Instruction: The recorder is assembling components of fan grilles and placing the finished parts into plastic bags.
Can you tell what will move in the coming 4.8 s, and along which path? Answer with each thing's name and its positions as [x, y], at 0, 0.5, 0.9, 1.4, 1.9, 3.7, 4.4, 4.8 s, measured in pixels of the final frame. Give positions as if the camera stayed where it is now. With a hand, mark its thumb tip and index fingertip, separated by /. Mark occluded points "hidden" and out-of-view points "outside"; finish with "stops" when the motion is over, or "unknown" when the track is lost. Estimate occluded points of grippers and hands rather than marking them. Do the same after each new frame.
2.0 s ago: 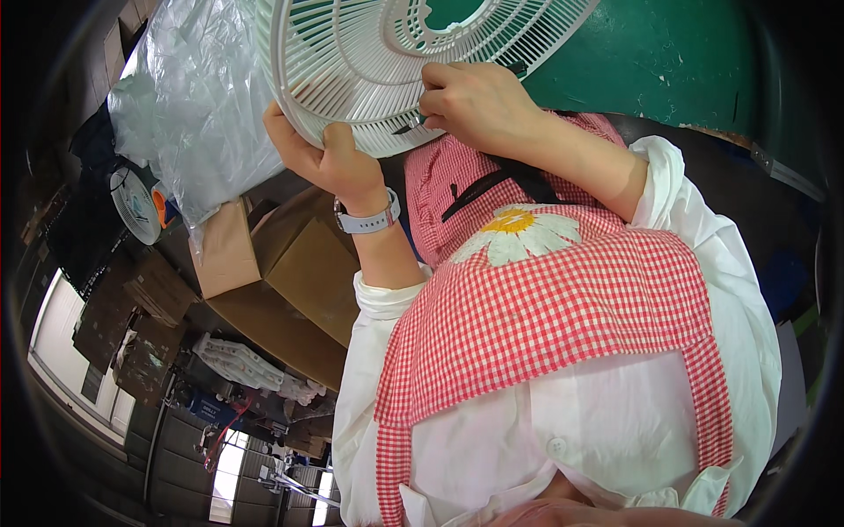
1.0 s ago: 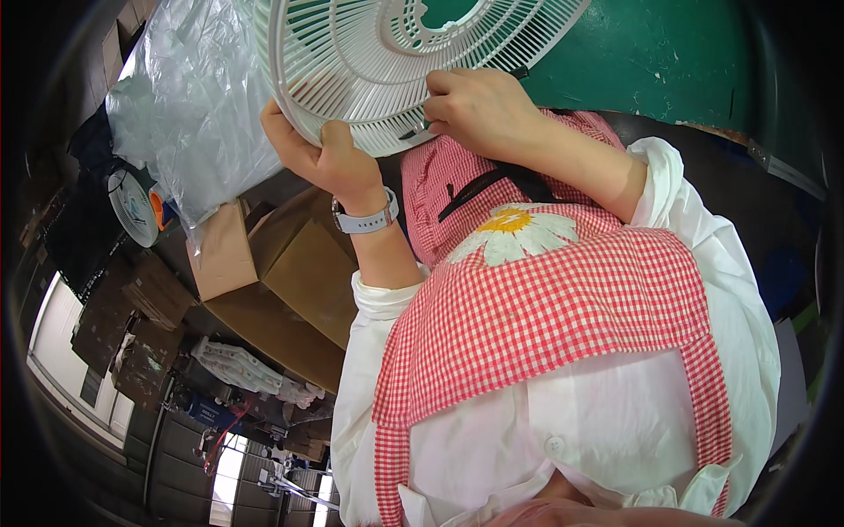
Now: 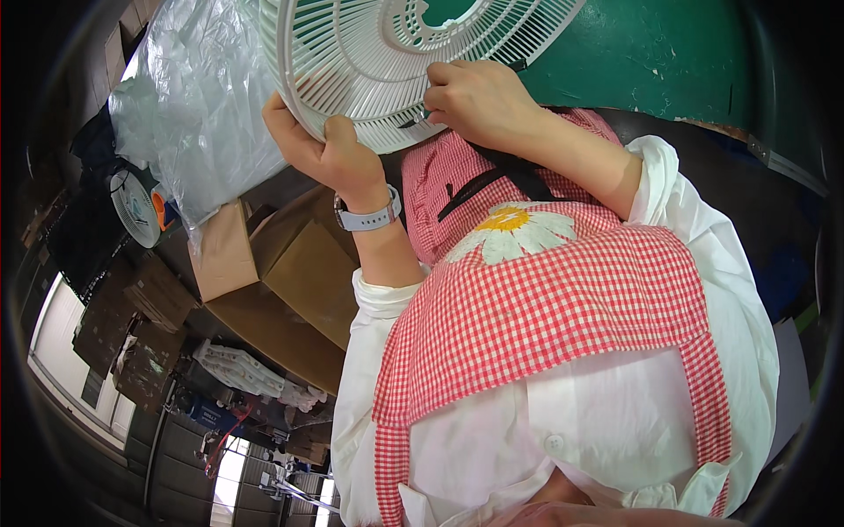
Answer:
slim dark utility knife: [462, 96] [475, 106] [465, 96] [478, 102] [471, 86] [484, 90] [479, 91] [496, 98]
right hand: [437, 114]/[443, 105] [450, 123]/[456, 113] [439, 110]/[445, 104] [453, 121]/[458, 112] [444, 101]/[450, 92] [459, 101]/[466, 95] [451, 101]/[460, 94] [470, 110]/[479, 103]

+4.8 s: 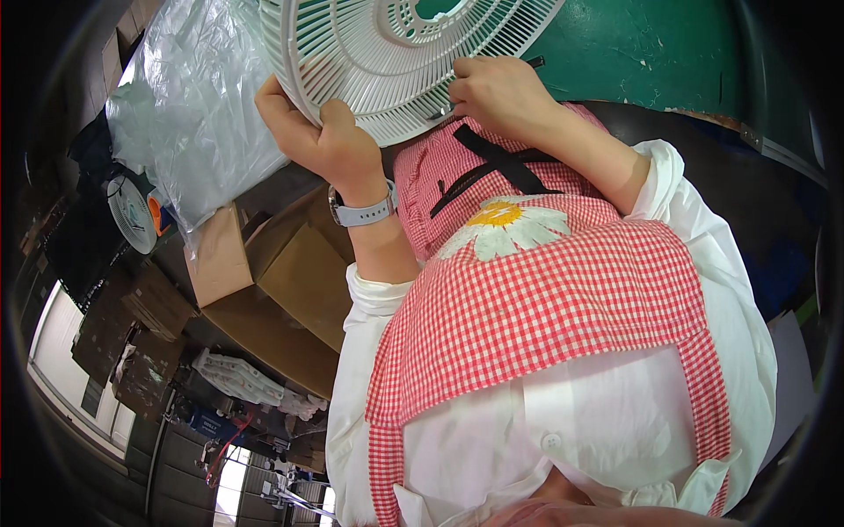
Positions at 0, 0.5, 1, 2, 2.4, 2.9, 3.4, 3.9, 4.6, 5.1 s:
white rear fan grille with center hole: [417, 26] [416, 29] [419, 25] [441, 35] [445, 33] outside outside outside [439, 34] outside
slim dark utility knife: [484, 91] [476, 79] [480, 84] [645, 71] [738, 90] stops
left hand: [326, 102]/[296, 71] [327, 105]/[296, 73] [327, 102]/[296, 69] [266, 82]/[301, 65] [339, 53]/[353, 56] [301, 83]/[260, 43] [444, 55]/outside [348, 16]/outside outside [308, 63]/[272, 4]
right hand: [460, 106]/[469, 99] [450, 90]/[458, 86] [458, 97]/[465, 91] [578, 14]/outside outside unknown

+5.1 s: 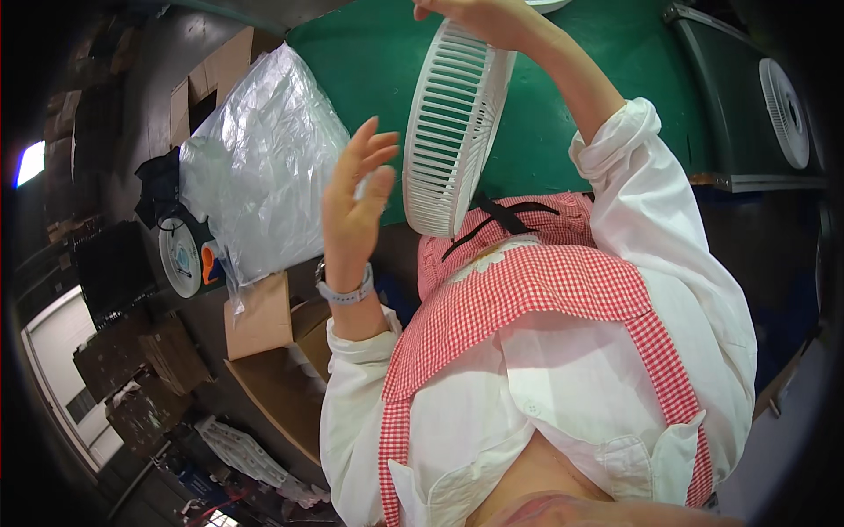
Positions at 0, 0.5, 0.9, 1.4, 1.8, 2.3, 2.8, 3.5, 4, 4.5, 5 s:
white rear fan grille with center hole: [455, 128] [446, 138] [452, 141] [462, 115] [451, 160] [481, 191] [486, 219] [526, 220] [536, 213] [543, 190] [538, 195]
white front fan grille with solid hub: outside outside outside outside outside outside [502, 107] [529, 125] [544, 139] [563, 110] [552, 109]
left hand: [395, 165]/[372, 123] [378, 121]/[374, 106] [374, 108]/[366, 92] [462, 183]/[412, 108] [434, 224]/[402, 180] [470, 238]/[452, 195] [461, 277]/[446, 238] [507, 269]/[510, 230] [526, 248]/[525, 204] [544, 230]/[506, 145] [524, 226]/[508, 133]
right hand: [426, 9]/[429, 14] outside/[431, 13] [442, 20]/[430, 30] [473, 29]/[465, 27] [544, 19]/outside outside [571, 104]/[539, 55] [591, 134]/[569, 104] [600, 152]/[577, 125] [589, 147]/[562, 132] [597, 169]/[560, 148]

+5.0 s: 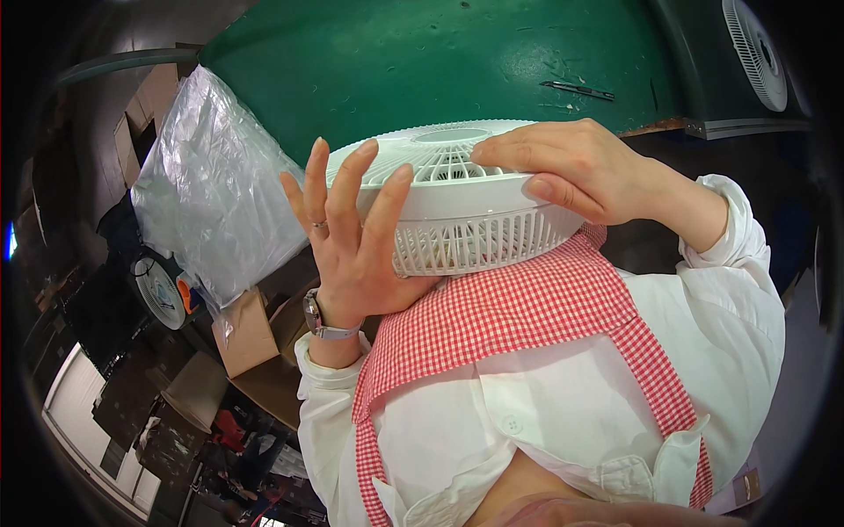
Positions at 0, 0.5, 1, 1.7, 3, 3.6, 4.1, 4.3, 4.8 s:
white rear fan grille with center hole: [459, 229] [460, 237] [472, 147] [397, 171] [440, 163] [399, 166] [404, 166] [400, 178] [408, 197]
white front fan grille with solid hub: [446, 163] [454, 169] [472, 108] [368, 142] [417, 130] [374, 132] [381, 127] [377, 142] [389, 165]
left hand: [453, 252]/[410, 173] [470, 252]/[454, 187] [411, 209]/[335, 125] [387, 193]/[330, 131] [394, 193]/[320, 148] [404, 184]/[339, 126] [374, 226]/[301, 149] [406, 208]/[336, 138] [392, 226]/[325, 174]
right hand: [527, 192]/[485, 160] [518, 210]/[478, 172] [565, 145]/[572, 48] [468, 171]/[415, 82] [487, 180]/[436, 88] [452, 173]/[419, 128] [501, 162]/[470, 89] [475, 183]/[434, 145] [468, 213]/[448, 114]

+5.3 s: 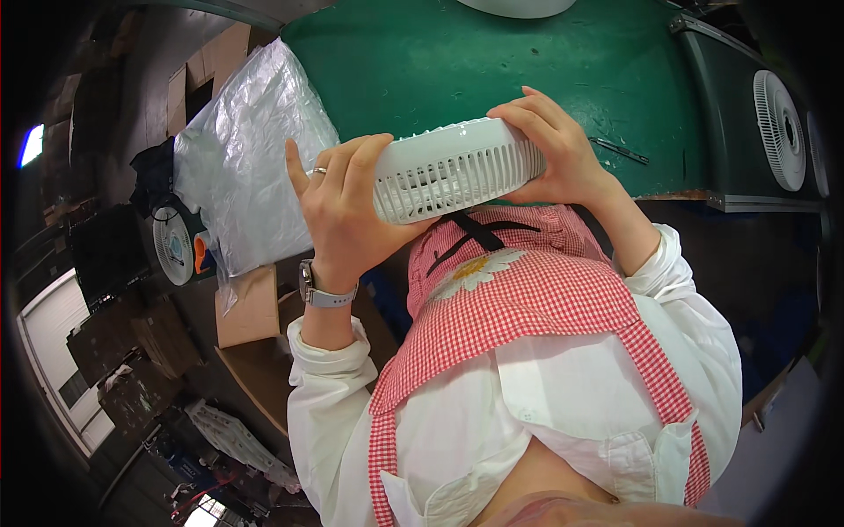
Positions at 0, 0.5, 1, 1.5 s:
white rear fan grille with center hole: [446, 180] [502, 130] [467, 132] [467, 132]
white front fan grille with solid hub: [440, 144] [505, 133] [471, 136] [471, 136]
clear plastic bag: [253, 165] [253, 165] [264, 179] [242, 191]
left hand: [437, 205]/[394, 139] [293, 199]/[279, 194] [273, 159]/[260, 154] [304, 179]/[291, 165]
right hand: [509, 183]/[494, 115] [575, 110]/[580, 102] [362, 202]/[359, 191] [302, 135]/[335, 125]

